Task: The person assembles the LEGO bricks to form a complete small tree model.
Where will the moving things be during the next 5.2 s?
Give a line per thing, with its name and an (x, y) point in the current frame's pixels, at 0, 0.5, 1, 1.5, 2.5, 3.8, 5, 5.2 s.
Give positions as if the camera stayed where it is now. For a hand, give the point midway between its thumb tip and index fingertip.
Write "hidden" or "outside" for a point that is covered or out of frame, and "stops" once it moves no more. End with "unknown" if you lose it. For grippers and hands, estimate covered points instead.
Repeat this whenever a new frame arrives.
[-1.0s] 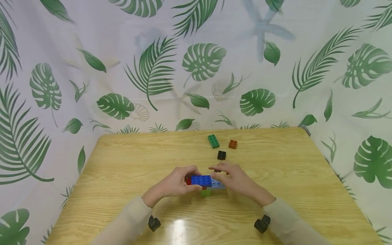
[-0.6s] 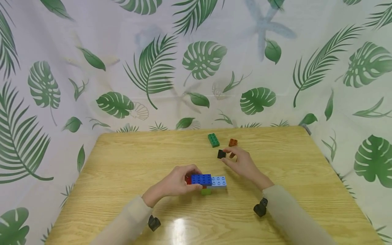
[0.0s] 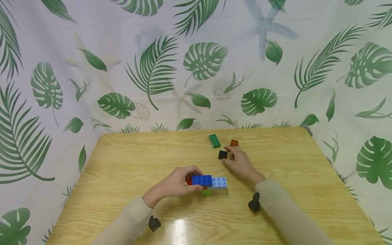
black square LEGO brick: (223, 154) (222, 155) (220, 159) (219, 165) (217, 178) stops
right hand: (227, 151) (227, 153) (224, 157) (223, 163) (220, 174) (221, 176) (220, 170) (221, 159)

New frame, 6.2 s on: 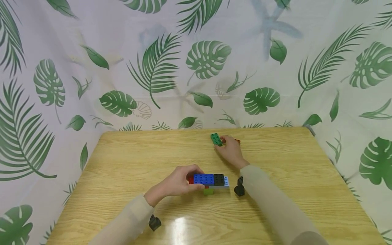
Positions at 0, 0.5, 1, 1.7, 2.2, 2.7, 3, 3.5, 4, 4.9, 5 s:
long green LEGO brick: (216, 140) (216, 139) (217, 140) (216, 145) (215, 155) (215, 164) (213, 169) (210, 176) stops
right hand: (221, 140) (222, 140) (223, 140) (225, 144) (224, 153) (224, 162) (223, 166) (220, 172) stops

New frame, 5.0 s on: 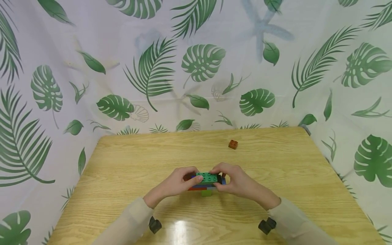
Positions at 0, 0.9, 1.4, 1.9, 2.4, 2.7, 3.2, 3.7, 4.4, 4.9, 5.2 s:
orange-brown square LEGO brick: (233, 144) (233, 144) (233, 144) (233, 144) (233, 144) (232, 145) (225, 144) (218, 151) (210, 166) (207, 172) (207, 174)
right hand: (217, 174) (217, 165) (234, 144) (238, 141) (237, 142) (236, 143) (229, 143) (223, 149) (216, 163) (214, 169) (213, 171)

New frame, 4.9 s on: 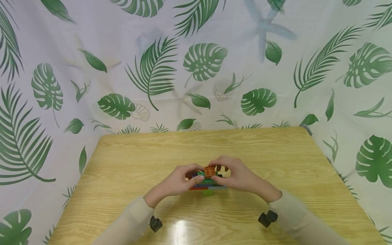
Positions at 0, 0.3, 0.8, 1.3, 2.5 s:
black square LEGO brick: (220, 176) (220, 177) (220, 177) (220, 177) (216, 168)
long green LEGO brick: (208, 180) (208, 180) (207, 180) (207, 180) (204, 167)
orange-brown square LEGO brick: (209, 171) (209, 174) (209, 174) (208, 174) (202, 160)
multicolored LEGO tree model: (208, 186) (208, 186) (207, 185) (207, 185) (205, 176)
left hand: (210, 170) (210, 170) (210, 170) (210, 170) (203, 163)

